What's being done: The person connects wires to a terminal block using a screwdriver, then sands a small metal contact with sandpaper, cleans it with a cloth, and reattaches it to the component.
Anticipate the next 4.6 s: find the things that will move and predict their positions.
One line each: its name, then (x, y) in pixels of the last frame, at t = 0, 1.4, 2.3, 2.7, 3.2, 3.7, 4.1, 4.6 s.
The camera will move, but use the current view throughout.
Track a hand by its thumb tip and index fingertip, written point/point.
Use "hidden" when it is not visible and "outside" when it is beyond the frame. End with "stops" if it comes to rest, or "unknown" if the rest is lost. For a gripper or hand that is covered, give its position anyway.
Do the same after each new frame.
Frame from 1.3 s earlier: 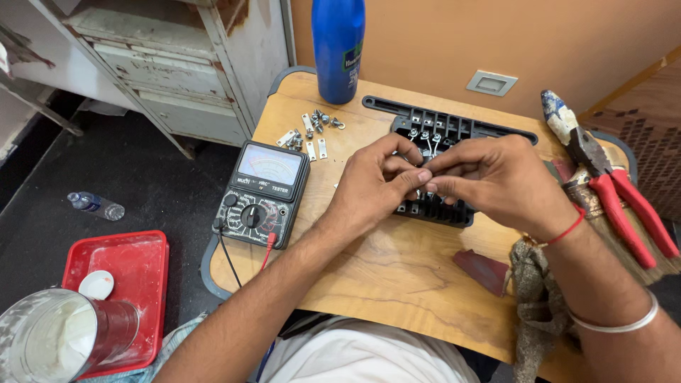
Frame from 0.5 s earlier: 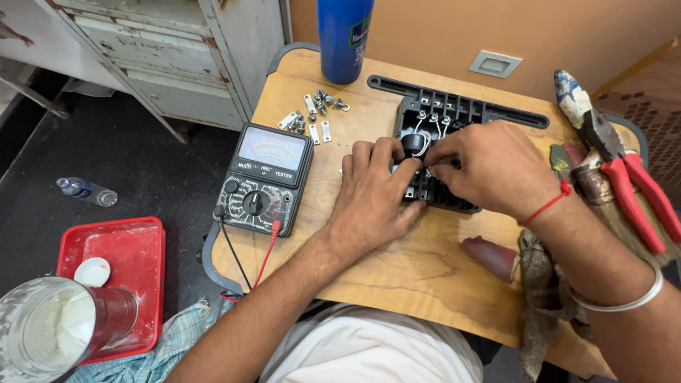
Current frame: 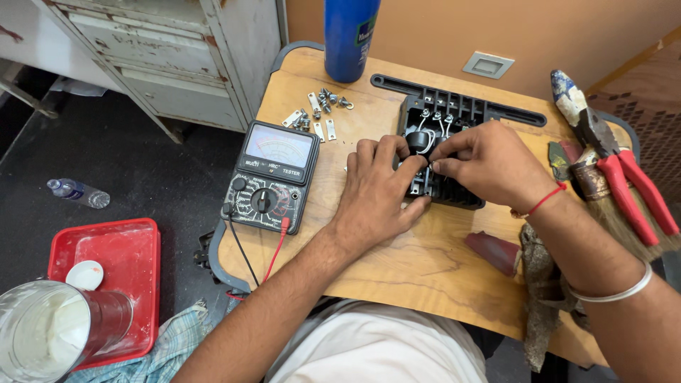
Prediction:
left hand: (423, 204)/(421, 163) (421, 206)/(421, 167) (421, 205)/(426, 162) (423, 206)/(427, 167) (424, 203)/(435, 173) (424, 204)/(434, 182) stops
right hand: (436, 168)/(435, 161) (430, 176)/(435, 171) (429, 175)/(435, 178) (435, 175)/(437, 171) (434, 171)/(437, 170) (433, 169)/(458, 143) (429, 167)/(456, 148) (513, 193)/(534, 170)

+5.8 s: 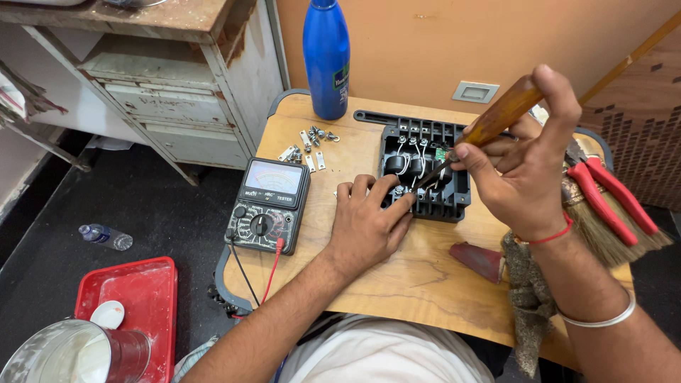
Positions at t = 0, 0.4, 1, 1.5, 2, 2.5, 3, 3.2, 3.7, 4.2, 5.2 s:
amber-handled screwdriver: (481, 131) (456, 134) (452, 144) (448, 132) (441, 140) (438, 145) (431, 149) (437, 146) stops
left hand: (407, 219)/(411, 198) (407, 219)/(412, 197) (406, 217)/(412, 198) (406, 218)/(407, 192) (406, 218)/(397, 180) (410, 219)/(413, 177) (407, 223)/(412, 192) (405, 223)/(415, 187) (405, 220)/(412, 182) stops
right hand: (463, 144)/(535, 79) (457, 132)/(495, 68) (434, 108)/(458, 83) (451, 98)/(452, 48) (447, 115)/(440, 75) (410, 125)/(440, 86) (412, 123)/(427, 84) (433, 114)/(436, 81) (440, 131)/(437, 84) (424, 118)/(440, 71) (435, 115)/(447, 72)

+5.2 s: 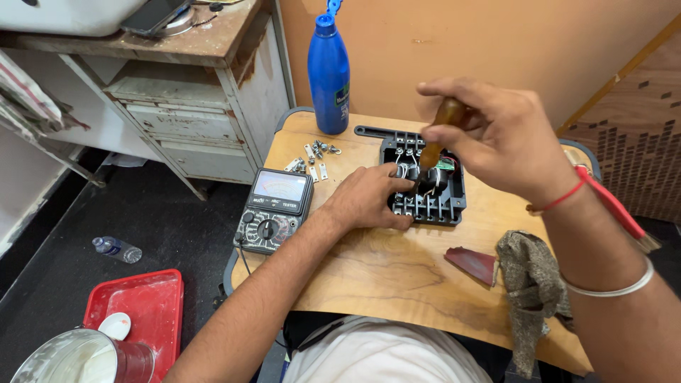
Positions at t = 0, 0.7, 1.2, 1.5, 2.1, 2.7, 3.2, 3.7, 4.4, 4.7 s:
right hand: (424, 126)/(434, 88) (426, 125)/(432, 95) (430, 118)/(441, 89) (426, 124)/(447, 103) (424, 130)/(437, 105) (431, 137)/(425, 106) (422, 128)/(441, 103) (430, 122)/(441, 100) (427, 125)/(439, 108) (427, 106)/(441, 100)

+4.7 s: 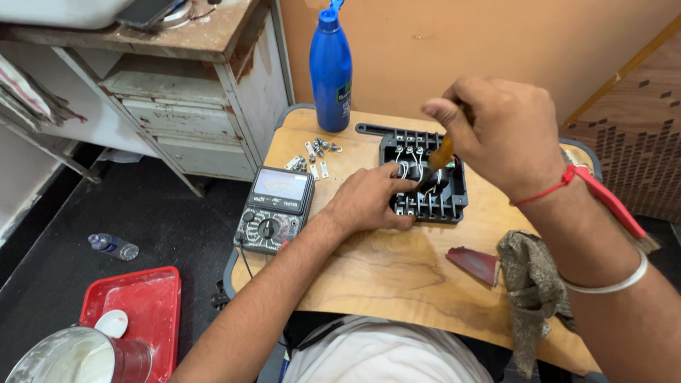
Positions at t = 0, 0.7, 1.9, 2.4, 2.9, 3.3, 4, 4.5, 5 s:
amber-handled screwdriver: (443, 152) (423, 165) (434, 154) (436, 155) (454, 143) (589, 62) (486, 151) (501, 188) (501, 188)
left hand: (407, 225)/(412, 186) (412, 224)/(412, 193) (410, 220)/(414, 177) (409, 221)/(406, 179) (409, 220)/(397, 194) (406, 214)/(395, 189) (374, 196)/(362, 169) (340, 201)/(341, 201) (381, 200)/(370, 199)
right hand: (432, 104)/(446, 98) (425, 150)/(411, 131) (443, 144)/(435, 112) (441, 149)/(444, 127) (453, 128)/(461, 92) (549, 60)/(566, 36) (484, 162)/(497, 147) (489, 167)/(506, 146) (462, 257)/(467, 247)

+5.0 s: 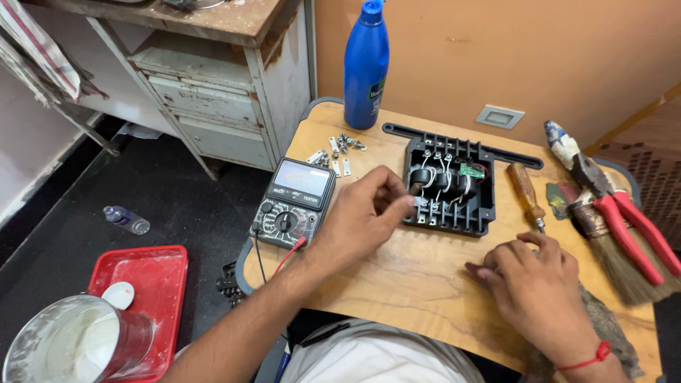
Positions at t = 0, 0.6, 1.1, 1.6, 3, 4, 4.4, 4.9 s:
dark red sandpaper piece: (484, 277) (482, 280) (503, 292) (479, 254) (465, 273) (486, 251) (481, 254) (490, 248)
small flat metal contact strip: hidden (474, 266) (481, 259) hidden (465, 257) (479, 257) (486, 252) (494, 246)
left hand: (407, 205)/(396, 203) (467, 277)/(460, 247) (467, 269)/(469, 255) (463, 267)/(465, 255) (458, 260)/(459, 251) (466, 275)/(474, 261) (474, 264)/(482, 254) (485, 252)/(489, 235)
right hand: (485, 273)/(492, 263) (491, 267)/(480, 259) (518, 270)/(525, 254) (491, 242)/(505, 236) (478, 252)/(487, 249) (502, 233)/(505, 218) (494, 229)/(474, 223) (506, 228)/(484, 235)

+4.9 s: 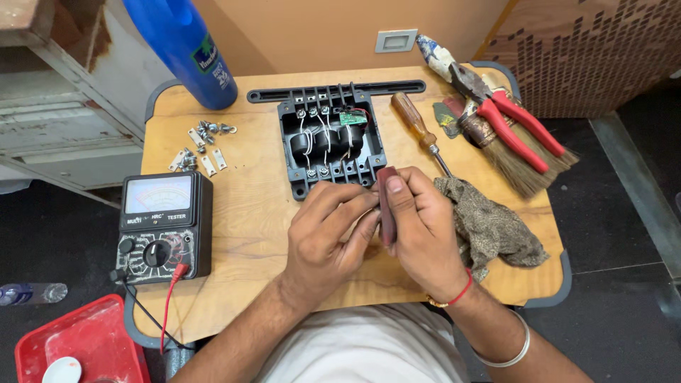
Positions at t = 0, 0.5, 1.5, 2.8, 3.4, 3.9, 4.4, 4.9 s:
dark red sandpaper piece: (385, 205) (389, 197) (385, 193) (381, 206) (379, 202) (388, 180) (374, 199) (385, 187)
left hand: (375, 214)/(370, 197) (380, 213)/(378, 206) (374, 225)/(375, 219) (369, 213)/(372, 204) (369, 214)/(373, 208) (374, 221)/(373, 211) (367, 207)/(369, 201) (369, 215)/(372, 207)
right hand: (393, 180)/(377, 193) (395, 172)/(389, 175) (394, 168)/(385, 179) (390, 192)/(387, 191) (390, 184)/(388, 178) (396, 159)/(393, 164) (385, 183)/(381, 182) (394, 167)/(387, 172)

